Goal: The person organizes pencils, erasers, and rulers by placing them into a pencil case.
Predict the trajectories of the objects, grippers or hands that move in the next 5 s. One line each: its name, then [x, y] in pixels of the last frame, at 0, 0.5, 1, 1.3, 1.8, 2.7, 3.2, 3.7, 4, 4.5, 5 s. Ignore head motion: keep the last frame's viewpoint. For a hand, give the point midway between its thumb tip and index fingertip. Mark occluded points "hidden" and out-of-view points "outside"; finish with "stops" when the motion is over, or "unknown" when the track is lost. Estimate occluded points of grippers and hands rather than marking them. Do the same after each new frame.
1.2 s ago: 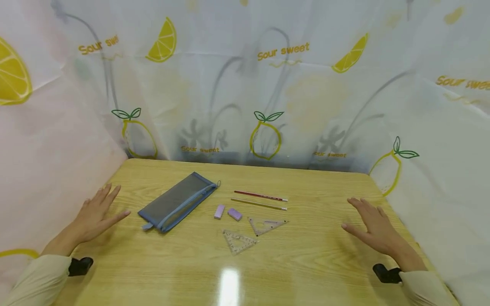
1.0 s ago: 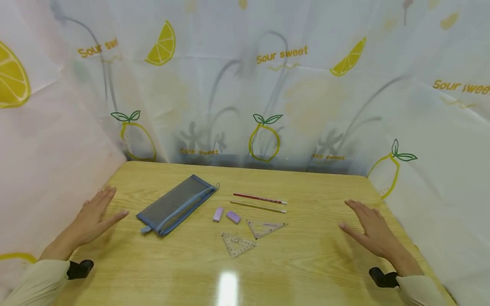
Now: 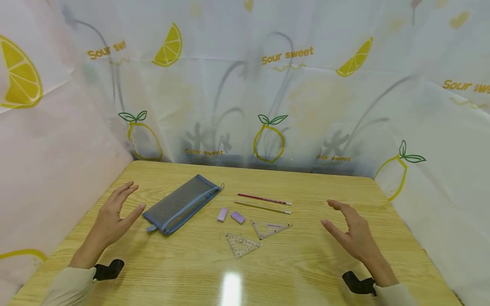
left hand: [135, 196] [147, 199] [155, 201] [158, 202] [164, 204] [168, 207] [170, 211] [171, 214] [170, 214] [169, 212] [167, 210]
right hand: [322, 212] [308, 212] [289, 220] [279, 223] [267, 226] [245, 237] [238, 244] [236, 248] [235, 249] stops

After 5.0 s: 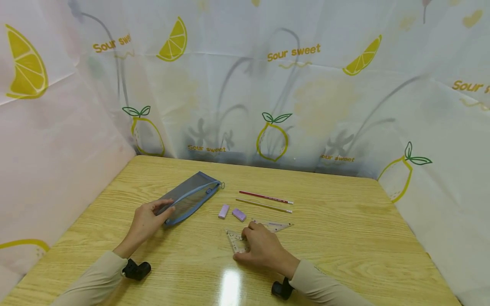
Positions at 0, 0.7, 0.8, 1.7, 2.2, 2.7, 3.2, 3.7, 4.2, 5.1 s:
clear triangle ruler with protractor: [238, 242] [237, 242] [237, 242] [233, 238] [228, 233] [224, 225] [220, 221] [215, 218] [210, 213] [206, 210]
left hand: [169, 206] [167, 205] [166, 205] [161, 202] stops
right hand: [235, 249] [234, 249] [235, 249] [226, 240] [220, 236] [216, 228] [214, 224] [207, 220] [204, 216] [199, 214]

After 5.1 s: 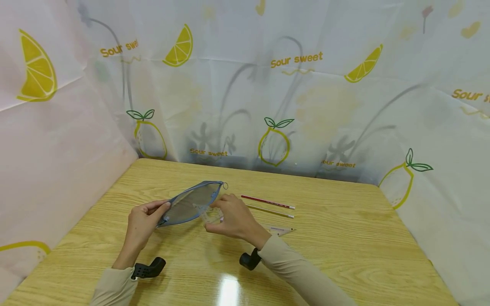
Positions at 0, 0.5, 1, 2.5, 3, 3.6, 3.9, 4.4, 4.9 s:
clear triangle ruler with protractor: [209, 213] [205, 210] [201, 209] [192, 206] [189, 209] [186, 212] [184, 212] [182, 212] hidden
right hand: [202, 217] [199, 215] [198, 213] [188, 210] [184, 215] [181, 217] [180, 216] [179, 215] [179, 211]

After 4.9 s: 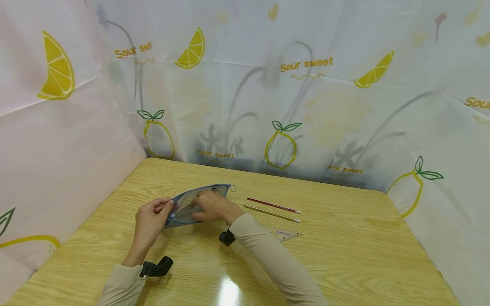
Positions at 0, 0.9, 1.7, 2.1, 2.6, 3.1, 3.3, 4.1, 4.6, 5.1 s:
right hand: [186, 211] [191, 210] [196, 209] [198, 210] [205, 211] [214, 213] [219, 214] [241, 215] [258, 215] [266, 217]

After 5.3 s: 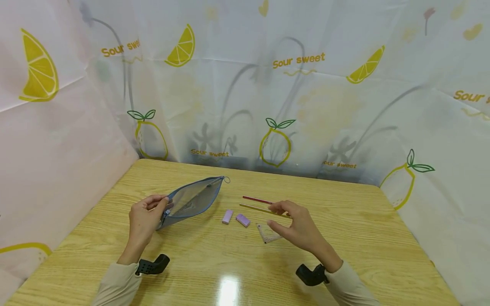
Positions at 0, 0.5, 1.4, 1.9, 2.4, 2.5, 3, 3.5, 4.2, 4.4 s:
right hand: [264, 217] [265, 223] [264, 232] [265, 235] [263, 236] [263, 235] [264, 237] [267, 236] [265, 232] [265, 232]

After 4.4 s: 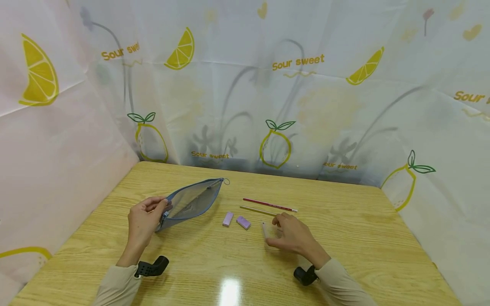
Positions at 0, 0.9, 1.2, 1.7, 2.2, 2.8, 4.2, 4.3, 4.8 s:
clear narrow triangle ruler: [271, 230] [271, 228] [271, 227] [269, 224] [264, 224] [258, 222] [237, 216] [235, 215] [230, 214]
right hand: [265, 234] [265, 229] [264, 228] [261, 226] [256, 225] [250, 224] [229, 217] [227, 217] [222, 215]

